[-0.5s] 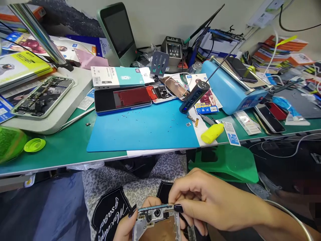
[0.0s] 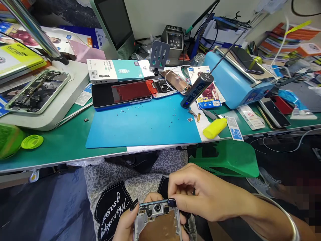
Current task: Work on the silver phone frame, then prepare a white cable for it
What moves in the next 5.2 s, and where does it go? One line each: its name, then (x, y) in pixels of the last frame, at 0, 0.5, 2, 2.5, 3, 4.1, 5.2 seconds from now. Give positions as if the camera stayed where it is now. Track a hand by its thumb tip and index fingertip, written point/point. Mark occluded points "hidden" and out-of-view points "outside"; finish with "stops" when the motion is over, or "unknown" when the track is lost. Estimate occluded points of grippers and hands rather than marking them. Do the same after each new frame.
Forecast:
silver phone frame: (157, 226) (160, 233) (163, 238) (161, 239) (160, 240) (166, 236) (162, 238)
left hand: (132, 192)/(134, 200) (136, 191)/(131, 206) unknown
right hand: (172, 201)/(176, 209) (180, 204)/(179, 211) (184, 200)/(190, 211) (179, 197)/(184, 208) (169, 207)/(177, 206) (153, 205)/(157, 207) (154, 209)/(145, 213)

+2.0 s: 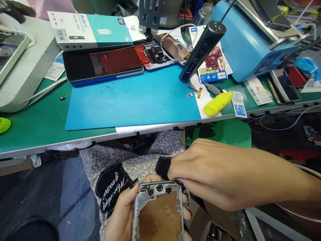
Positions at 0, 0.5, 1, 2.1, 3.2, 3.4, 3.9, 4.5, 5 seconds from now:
right hand: (182, 178)/(188, 189) (176, 176)/(181, 186) (165, 185)/(174, 185) (147, 185)/(152, 186) (149, 189)/(139, 192) (152, 189)/(139, 194) (152, 188)/(139, 192) (158, 180)/(146, 191) (158, 175)/(155, 190)

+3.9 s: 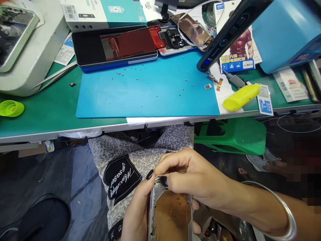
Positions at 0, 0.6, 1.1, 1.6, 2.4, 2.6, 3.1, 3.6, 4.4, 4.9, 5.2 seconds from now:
right hand: (167, 185)/(152, 188) (173, 177)/(159, 187) (173, 172)/(169, 187) (166, 170)/(177, 181) (175, 171)/(171, 182) (181, 180)/(184, 180) (173, 169)/(175, 184) (173, 175)/(173, 184) (175, 177)/(182, 184) (175, 173)/(165, 182) (170, 184)/(167, 182)

